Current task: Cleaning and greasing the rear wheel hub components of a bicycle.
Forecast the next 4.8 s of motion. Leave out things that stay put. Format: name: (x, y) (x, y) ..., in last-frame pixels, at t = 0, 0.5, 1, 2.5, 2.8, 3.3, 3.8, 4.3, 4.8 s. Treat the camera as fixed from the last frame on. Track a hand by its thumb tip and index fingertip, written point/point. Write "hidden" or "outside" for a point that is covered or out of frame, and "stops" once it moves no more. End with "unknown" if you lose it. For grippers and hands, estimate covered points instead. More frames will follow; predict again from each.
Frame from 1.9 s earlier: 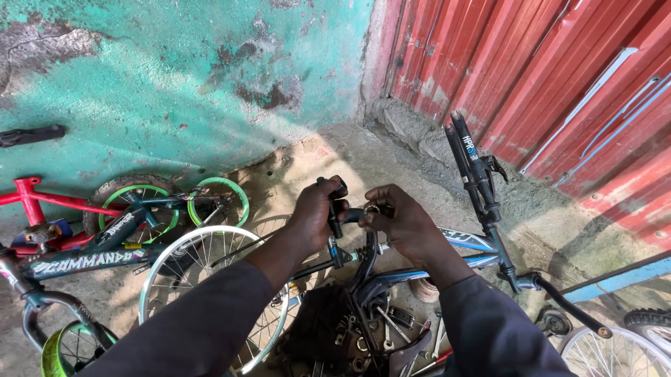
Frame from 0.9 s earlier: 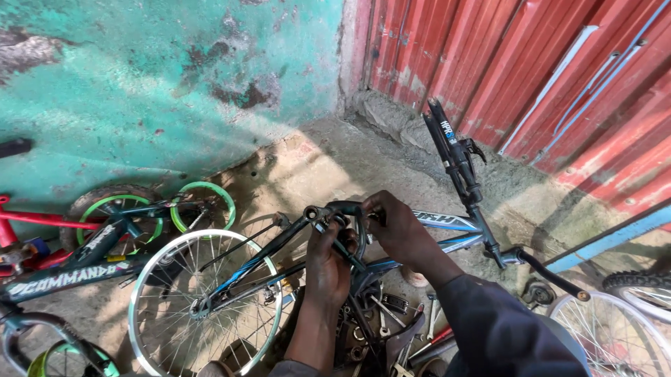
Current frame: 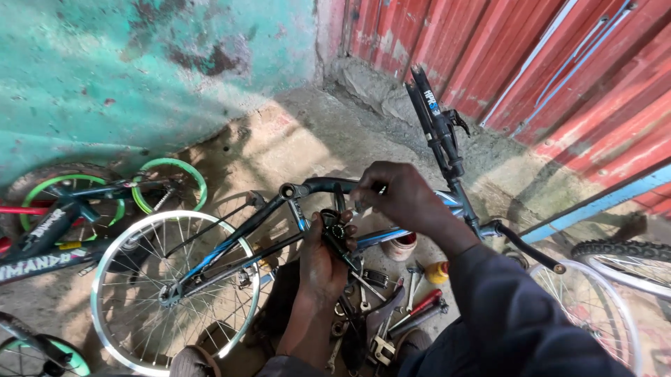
black axle with bearing cups and bearings: (334, 232) (355, 258) (344, 259) (341, 257) (334, 252) (317, 224) (282, 161) (289, 168) (293, 169)
left hand: (312, 211)/(333, 211) (339, 230)/(350, 239) (333, 241)/(341, 247) (329, 236)/(338, 243) (320, 234)/(331, 241) (299, 210)/(315, 211) (272, 129)/(289, 154) (280, 139)/(303, 165) (284, 146)/(303, 169)
right hand: (362, 195)/(362, 197) (430, 248)/(429, 248) (402, 263)/(418, 231) (405, 256)/(405, 248) (403, 269)/(409, 246) (427, 192)/(412, 172) (356, 165)/(339, 130) (328, 173)/(309, 147) (315, 186)/(306, 156)

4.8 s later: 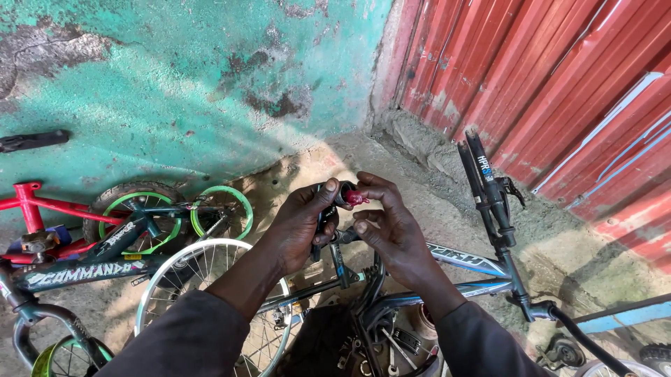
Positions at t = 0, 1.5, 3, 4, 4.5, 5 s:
black axle with bearing cups and bearings: (337, 202) (337, 207) (336, 206) (343, 213) (345, 214) (336, 205)
left hand: (332, 182)/(345, 203) (340, 195)/(342, 209) (338, 191)/(339, 204) (342, 200)/(350, 206) (343, 203)/(350, 216) (342, 198)/(348, 199)
right hand: (356, 220)/(350, 194) (348, 231)/(361, 210) (348, 224)/(350, 196) (355, 222)/(367, 193) (358, 221)/(368, 187) (347, 226)/(348, 200)

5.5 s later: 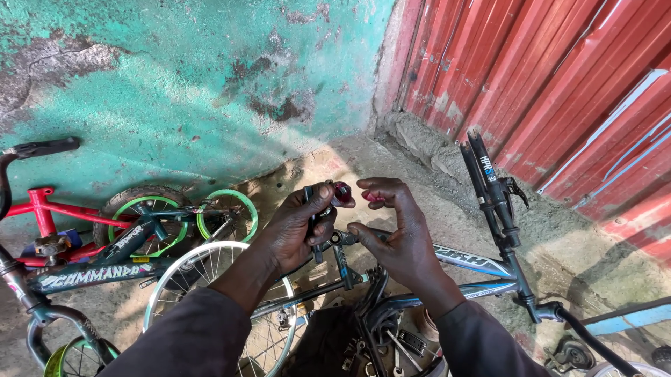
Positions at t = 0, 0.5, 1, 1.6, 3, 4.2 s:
black axle with bearing cups and bearings: (331, 199) (329, 213) (328, 213) (332, 210) (342, 208) (343, 204)
left hand: (330, 189)/(335, 198) (323, 184)/(337, 197) (324, 186)/(339, 199) (320, 183)/(339, 197) (350, 199)/(353, 209) (338, 191)/(346, 208)
right hand: (349, 221)/(367, 193) (341, 225)/(345, 208) (344, 236)/(341, 192) (342, 227)/(352, 186) (368, 201)/(396, 177) (380, 196)/(401, 164)

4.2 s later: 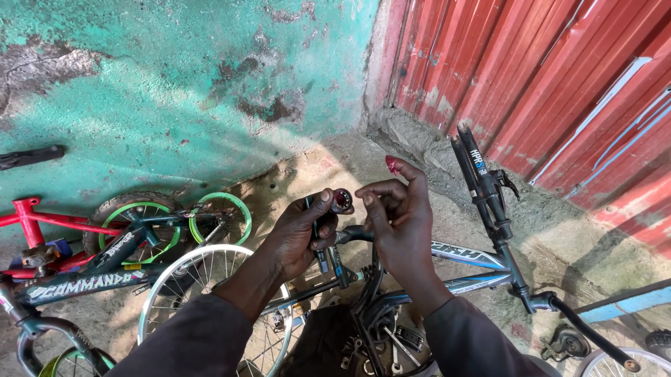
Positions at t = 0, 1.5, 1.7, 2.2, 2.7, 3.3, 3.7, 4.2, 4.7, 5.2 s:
black axle with bearing cups and bearings: (333, 205) (324, 205) (325, 200) (318, 197) (318, 201) (320, 198) (320, 192) (324, 193) (334, 211) (334, 208)
left hand: (328, 191)/(336, 209) (317, 188)/(334, 204) (310, 178)/(328, 197) (305, 177)/(323, 193) (311, 174)/(326, 200) (312, 178)/(324, 192) (319, 187)/(328, 178) (324, 193)/(328, 174) (324, 189)/(340, 211) (327, 192)/(340, 202)
right hand: (371, 196)/(390, 162) (346, 220)/(363, 169) (358, 214)/(376, 164) (346, 222)/(374, 169) (331, 225)/(329, 191) (337, 220)/(338, 201) (336, 223)/(337, 185) (337, 224)/(335, 198) (334, 221)/(349, 177) (332, 222)/(358, 171)

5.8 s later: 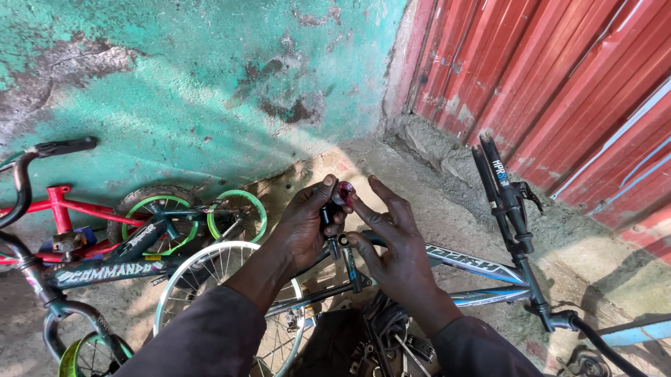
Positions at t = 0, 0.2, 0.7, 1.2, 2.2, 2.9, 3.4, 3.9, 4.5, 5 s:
black axle with bearing cups and bearings: (338, 198) (339, 201) (346, 202) (342, 201) (343, 205) (352, 209) (348, 203) (349, 204) stops
left hand: (329, 174)/(344, 195) (332, 176)/(345, 198) (340, 183)/(352, 195) (333, 181)/(348, 196) (337, 182)/(349, 203) (365, 204)/(363, 215) (350, 195)/(360, 196) (349, 198)/(365, 192) (351, 201)/(365, 199) (341, 190)/(360, 195)
right hand: (348, 234)/(349, 197) (353, 230)/(355, 195) (356, 225)/(362, 202) (359, 222)/(366, 201) (352, 229)/(363, 213) (363, 218)/(398, 171) (362, 223)/(378, 186) (359, 225)/(363, 204) (363, 225)/(363, 212) (365, 226)/(377, 202)

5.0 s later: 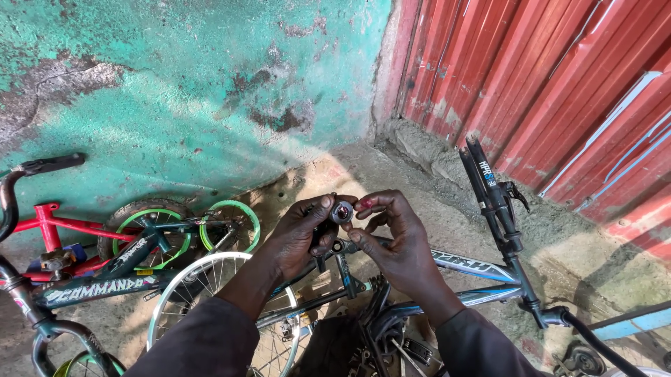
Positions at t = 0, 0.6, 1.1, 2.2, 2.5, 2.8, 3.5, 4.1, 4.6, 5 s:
black axle with bearing cups and bearings: (338, 215) (343, 214) (341, 212) (327, 209) (319, 204) (327, 209) (328, 199) (331, 203) (328, 201) (324, 201)
left hand: (329, 197)/(347, 201) (345, 213)/(349, 216) (330, 202)/(341, 209) (322, 189)/(339, 207) (311, 183)/(325, 204) (323, 188)/(339, 205) (332, 199)/(340, 192) (332, 194)/(346, 194) (330, 195)/(343, 193) (337, 203)/(338, 185)
right hand: (352, 231)/(363, 207) (357, 224)/(378, 187) (344, 232)/(356, 205) (335, 246)/(343, 195) (339, 243)/(340, 208) (343, 238)/(341, 201) (343, 241)/(346, 199) (353, 234)/(346, 201) (347, 240)/(343, 204) (336, 253)/(342, 201)

